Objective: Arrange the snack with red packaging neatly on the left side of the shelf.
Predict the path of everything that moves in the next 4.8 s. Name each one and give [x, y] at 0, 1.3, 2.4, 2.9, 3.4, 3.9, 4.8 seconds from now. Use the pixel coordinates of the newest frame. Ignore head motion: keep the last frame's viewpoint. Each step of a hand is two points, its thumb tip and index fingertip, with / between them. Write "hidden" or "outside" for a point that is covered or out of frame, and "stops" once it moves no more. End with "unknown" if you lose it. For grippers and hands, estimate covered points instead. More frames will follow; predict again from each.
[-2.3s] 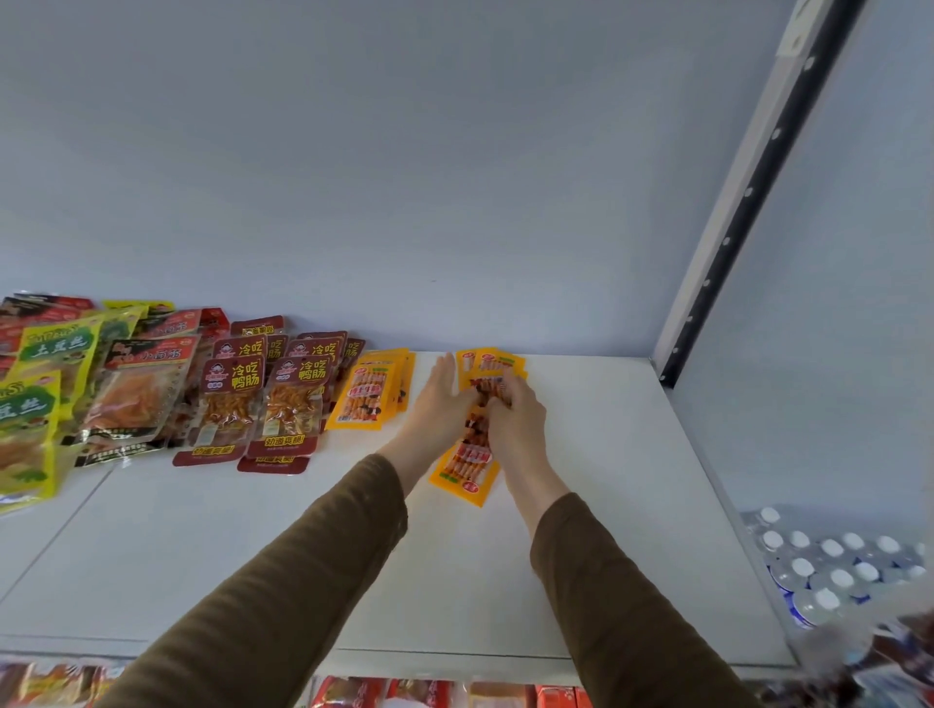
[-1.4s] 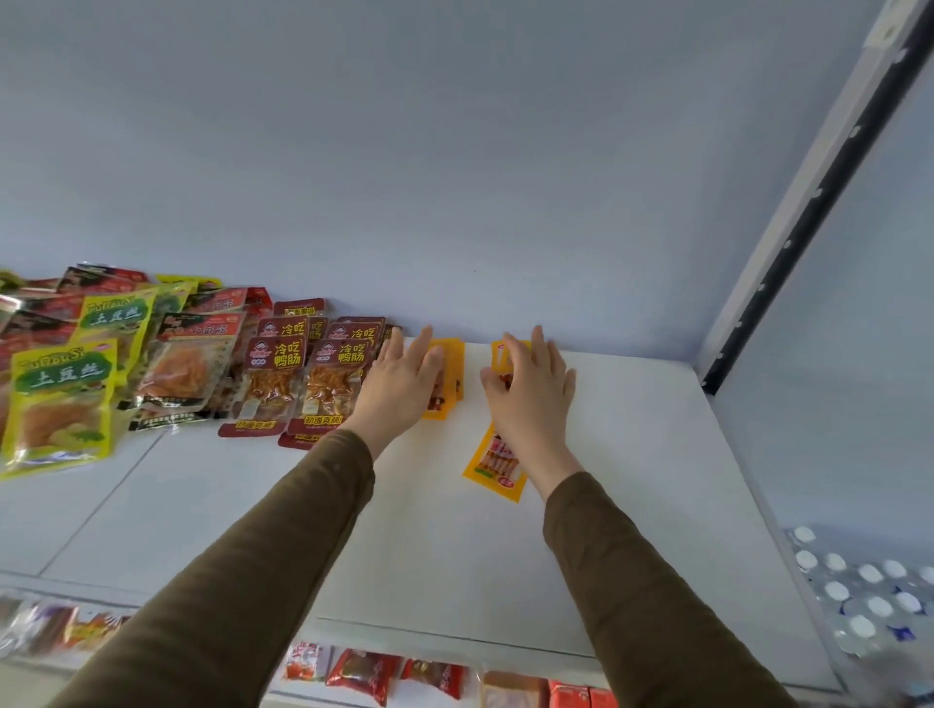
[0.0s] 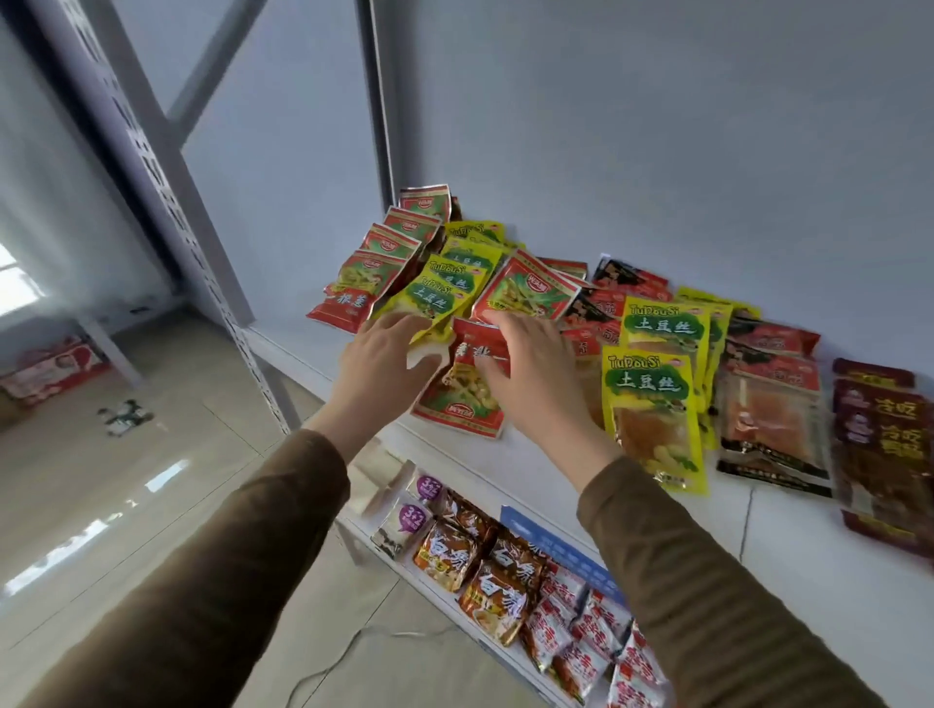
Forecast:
stack of red and green snack packets: [376, 263] [370, 265] [379, 275] [373, 283] [372, 287] [379, 291] [368, 286]
left hand: [437, 353]/[429, 322] [379, 241]/[373, 232] [398, 227]/[402, 231] [397, 234]/[401, 242] [390, 241]/[390, 234] [400, 227]/[405, 242] [370, 205]/[383, 231]
right hand: [477, 352]/[488, 312] [395, 239]/[417, 242] [412, 228]/[427, 235] [404, 235]/[417, 232] [418, 235]/[418, 228] [435, 223]/[428, 243] [433, 226]/[424, 236]

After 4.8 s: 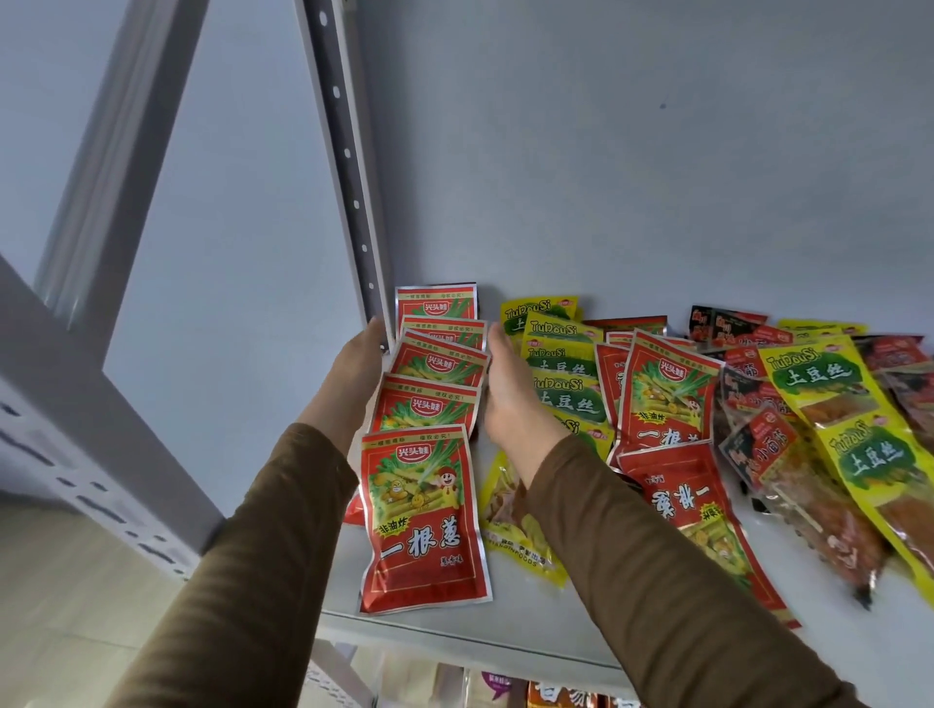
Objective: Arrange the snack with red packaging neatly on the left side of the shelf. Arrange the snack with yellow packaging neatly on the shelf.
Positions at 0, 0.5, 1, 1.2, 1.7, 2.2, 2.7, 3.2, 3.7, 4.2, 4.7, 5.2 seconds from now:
stack of red and green snack packets: [426, 435] [426, 439] [425, 443] [424, 443] [424, 431] [423, 431] [421, 431] [419, 432] [414, 415] stops
stack of yellow potato-shred packets: [562, 409] [562, 409] [562, 409] [562, 409] [562, 409] [562, 409] [562, 409] [562, 409] [568, 456] [555, 446] [570, 431] [568, 431]
left hand: [379, 314]/[401, 342] [399, 367]/[426, 396] [386, 411]/[388, 409] [381, 402]/[370, 379] [370, 380]/[359, 357] [374, 353]/[393, 377] [371, 339]/[396, 356] [432, 456]/[380, 387] [557, 420]/[547, 365] [561, 445]/[536, 389] [545, 438]/[505, 371] [540, 376]/[502, 352]
right hand: [493, 323]/[467, 336] [472, 353]/[455, 359] [466, 414]/[459, 406] [463, 420]/[464, 403] [482, 397]/[496, 386] [483, 361]/[478, 365] [498, 363]/[477, 368] [462, 412]/[463, 398] [576, 400]/[576, 376] [605, 407]/[603, 394] [610, 373]/[592, 376] [602, 348]/[592, 353]

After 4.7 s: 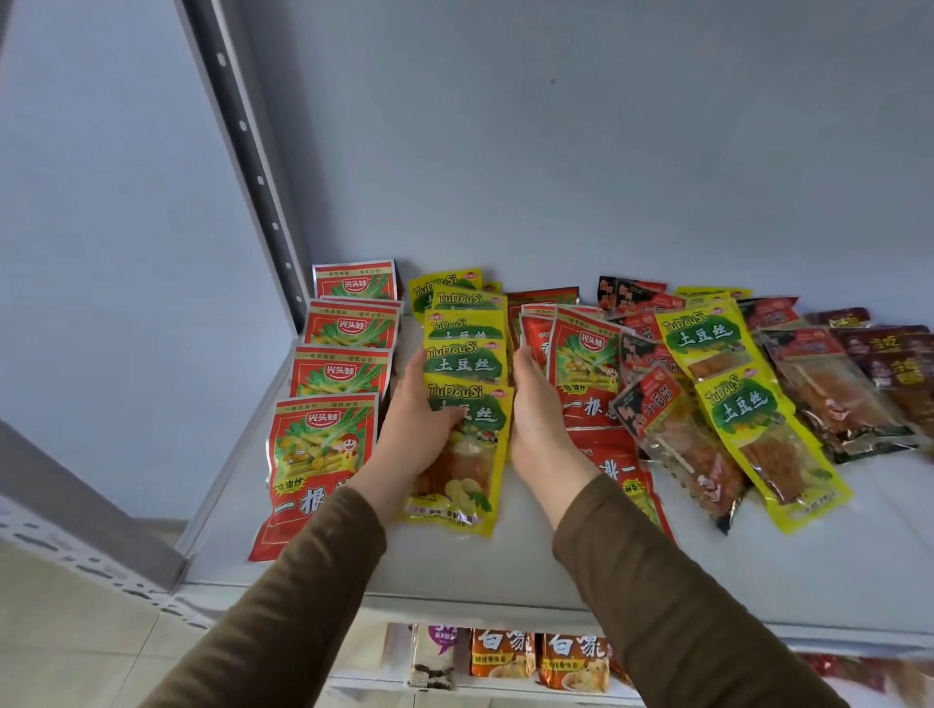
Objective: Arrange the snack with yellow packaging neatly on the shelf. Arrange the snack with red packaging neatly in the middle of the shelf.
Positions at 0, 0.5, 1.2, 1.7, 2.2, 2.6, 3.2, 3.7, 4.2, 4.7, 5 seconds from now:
stack of yellow potato-shred packets: [466, 397] [460, 400] [455, 400] [455, 402] [451, 403] [450, 404] [441, 404] [446, 399] [443, 398] [430, 390] [430, 390]
left hand: [460, 407]/[421, 345] [455, 348]/[421, 327] [448, 310]/[434, 318] [446, 299]/[443, 307] [445, 303]/[451, 309] [442, 311]/[422, 302] [433, 304]/[429, 302] [474, 413]/[458, 356] [475, 421]/[453, 366] [542, 420]/[529, 361] [574, 400]/[543, 340]
right hand: [516, 342]/[506, 346] [510, 319]/[507, 324] [512, 289]/[504, 305] [505, 282]/[490, 303] [504, 282]/[486, 301] [502, 285]/[489, 301] [492, 280]/[475, 308] [492, 331]/[491, 336] [479, 329]/[464, 341] [575, 360]/[578, 340] [617, 349]/[614, 341]

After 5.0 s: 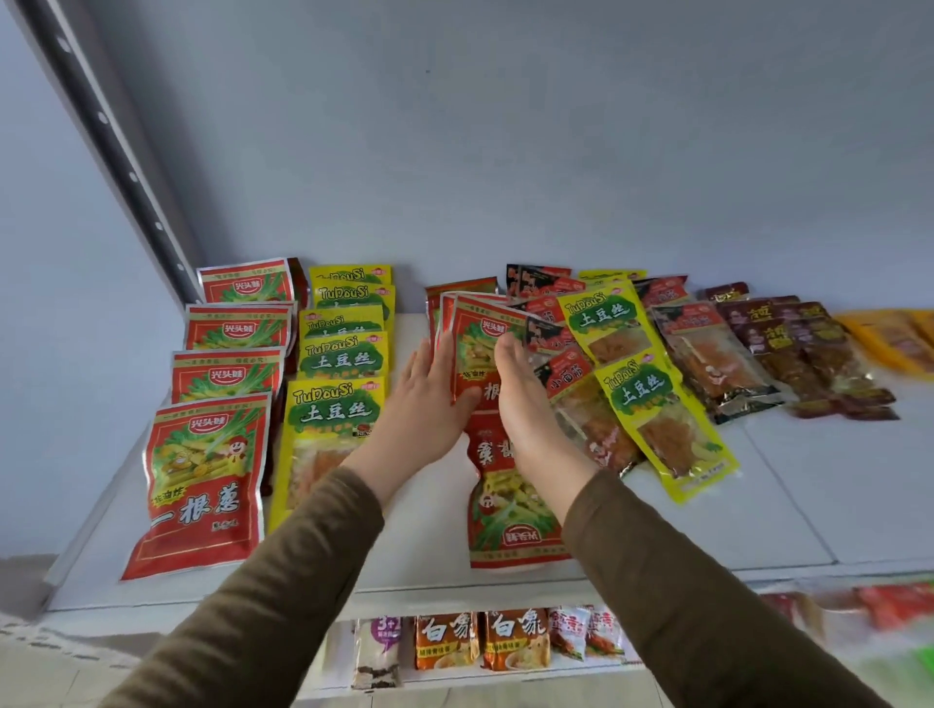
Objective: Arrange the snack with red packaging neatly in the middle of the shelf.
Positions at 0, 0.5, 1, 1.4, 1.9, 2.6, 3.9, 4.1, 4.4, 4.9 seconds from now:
stack of red and green snack packets: [479, 347] [465, 358] [462, 359] [464, 362] [467, 360] [465, 343] [500, 338] stops
single red and green snack packet: [509, 493] [509, 493] [509, 493] [509, 493] [509, 493] [509, 493] [509, 493] [504, 500] [502, 502] [480, 443]
left hand: [474, 384]/[444, 327] [474, 322]/[451, 333] [460, 348]/[443, 337] [469, 331]/[425, 326] [468, 337]/[457, 330] [466, 316]/[448, 305] [479, 386]/[437, 336] [481, 430]/[448, 424] [466, 423]/[443, 430] [439, 362]/[425, 375]
right hand: [505, 331]/[511, 325] [516, 312]/[514, 313] [506, 319]/[512, 316] [496, 309]/[509, 314] [473, 314]/[489, 315] [467, 296]/[472, 294] [522, 343]/[525, 316] [528, 363]/[530, 331] [527, 372]/[526, 345] [488, 397]/[503, 351]

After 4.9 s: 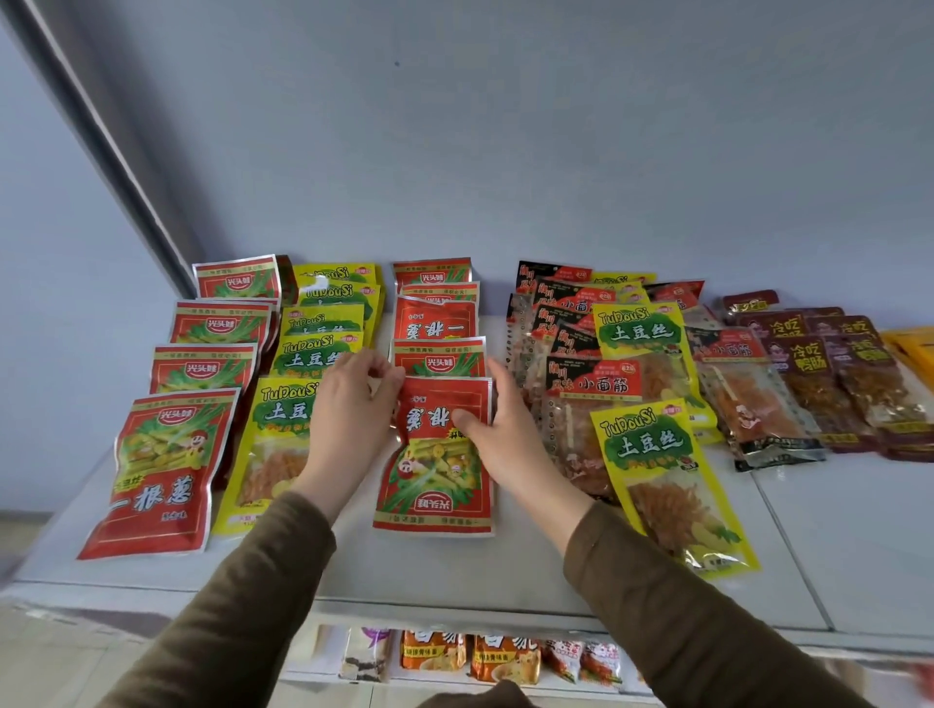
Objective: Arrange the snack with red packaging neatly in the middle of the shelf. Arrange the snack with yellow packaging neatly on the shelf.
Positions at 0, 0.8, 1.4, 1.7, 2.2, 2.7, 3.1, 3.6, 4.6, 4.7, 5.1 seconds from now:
stack of red and green snack packets: [436, 345] [436, 345] [417, 337] stops
single red and green snack packet: [438, 454] [426, 446] [416, 454] [415, 457] [407, 460] [407, 462] [408, 464] [399, 470] stops
single yellow potato-shred packet: [668, 483] [668, 483] [668, 483] [668, 483] [668, 483] [668, 483] [668, 483] [668, 483] [682, 449] [698, 439] [711, 437]
stack of clear snack packets with red-black tops: [575, 371] [575, 371] [575, 371] [575, 371] [575, 371] [575, 371] [575, 371] [575, 371] [571, 378] [564, 377] [556, 375]
left hand: [401, 367]/[388, 379] [440, 459]/[429, 393] [450, 474]/[433, 394] [446, 468]/[424, 391] [428, 438]/[346, 358] [418, 424]/[341, 352] [421, 423]/[357, 353] [526, 432]/[483, 341] [644, 454]/[588, 386] [629, 456]/[583, 388] [616, 452]/[601, 390]
right hand: [449, 406]/[472, 358] [444, 385]/[459, 347] [452, 310]/[456, 305] [463, 313]/[470, 311] [471, 366]/[471, 356] [462, 369]/[454, 355] [454, 365]/[453, 349] [560, 369]/[571, 334] [714, 437]/[669, 407] [728, 428]/[687, 394] [704, 414]/[681, 385]

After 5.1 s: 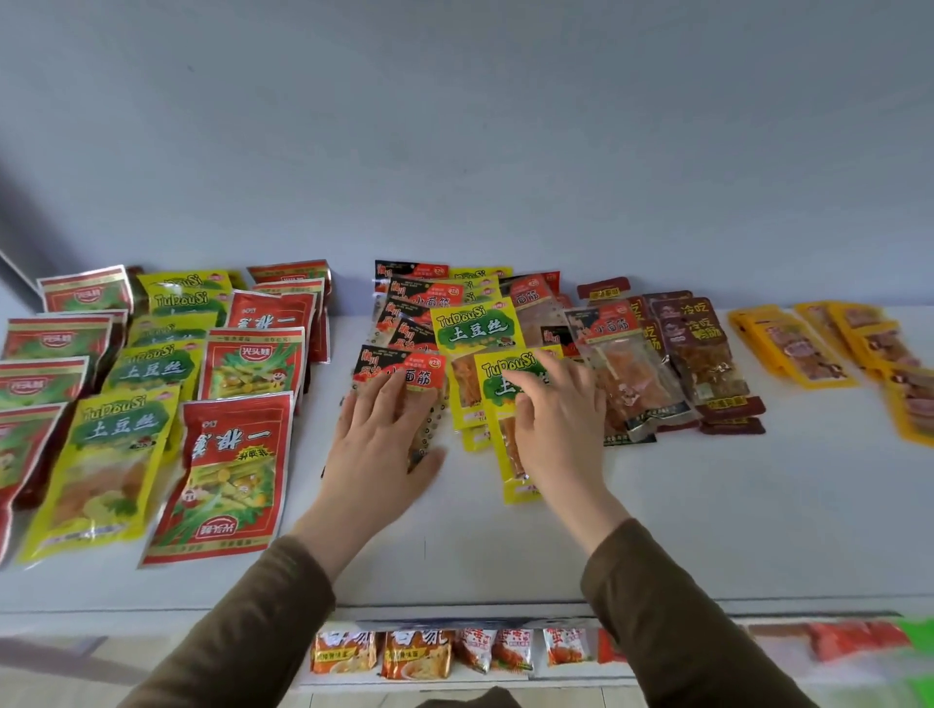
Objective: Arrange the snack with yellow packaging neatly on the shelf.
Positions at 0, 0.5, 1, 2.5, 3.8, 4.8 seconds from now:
stack of clear snack packets with red-black tops: [400, 371] [383, 367] [379, 363] [371, 381] [370, 395] [358, 394]
left hand: [443, 443]/[434, 383] [429, 422]/[421, 370] [427, 422]/[414, 371] [406, 425]/[373, 361] [406, 397]/[360, 344] [400, 474]/[385, 407]
right hand: [529, 401]/[510, 374] [473, 396]/[491, 354] [403, 332]/[425, 317] [410, 277]/[416, 291] [403, 290]/[393, 302] [416, 320]/[425, 317]

